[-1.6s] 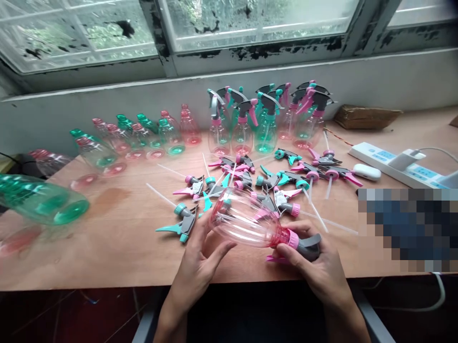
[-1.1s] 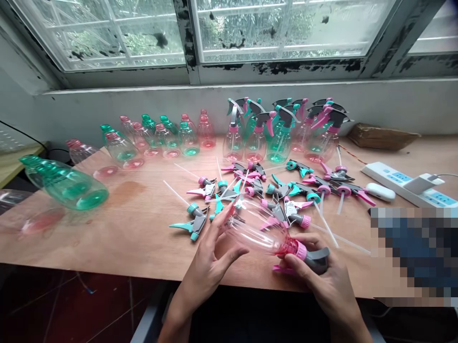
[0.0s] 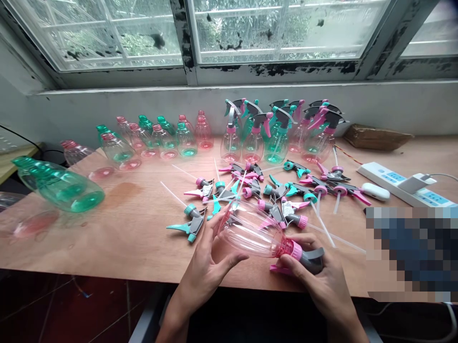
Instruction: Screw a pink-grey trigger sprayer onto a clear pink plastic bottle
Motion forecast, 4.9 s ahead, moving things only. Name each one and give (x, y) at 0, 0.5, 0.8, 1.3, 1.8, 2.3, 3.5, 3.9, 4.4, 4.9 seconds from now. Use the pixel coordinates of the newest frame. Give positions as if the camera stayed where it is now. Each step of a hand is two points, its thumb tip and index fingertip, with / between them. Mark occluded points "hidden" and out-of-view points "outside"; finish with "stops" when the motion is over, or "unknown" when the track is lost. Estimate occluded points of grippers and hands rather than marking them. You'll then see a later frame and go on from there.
left hand: (243, 250)/(228, 210) (244, 251)/(230, 210) (240, 245)/(228, 211) stops

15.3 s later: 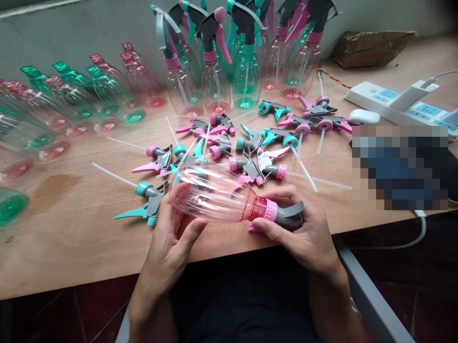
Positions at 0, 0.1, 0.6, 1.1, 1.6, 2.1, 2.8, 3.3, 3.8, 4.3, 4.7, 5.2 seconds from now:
left hand: (203, 214)/(189, 184) (204, 214)/(189, 183) (204, 212)/(190, 184) (203, 210)/(192, 182) (203, 211)/(192, 182) (205, 214)/(195, 183) (205, 214)/(194, 181) (205, 214)/(190, 179) (209, 220)/(189, 181) (200, 216)/(186, 181) (214, 230)/(185, 183) (206, 225)/(182, 183)
right hand: (249, 224)/(256, 204) (249, 224)/(257, 203) (250, 223)/(258, 203) (251, 223)/(258, 201) (251, 222)/(258, 200) (251, 225)/(259, 200) (250, 226)/(262, 201) (251, 224)/(260, 202) (252, 221)/(265, 200) (250, 219)/(261, 202) stops

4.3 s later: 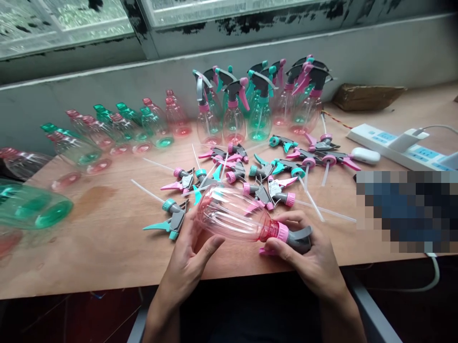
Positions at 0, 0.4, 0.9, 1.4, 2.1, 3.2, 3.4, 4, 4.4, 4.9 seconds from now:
left hand: (221, 232)/(210, 200) (231, 247)/(209, 202) (225, 241)/(207, 202) (218, 237)/(207, 203) (221, 238)/(207, 203) (220, 232)/(210, 203) stops

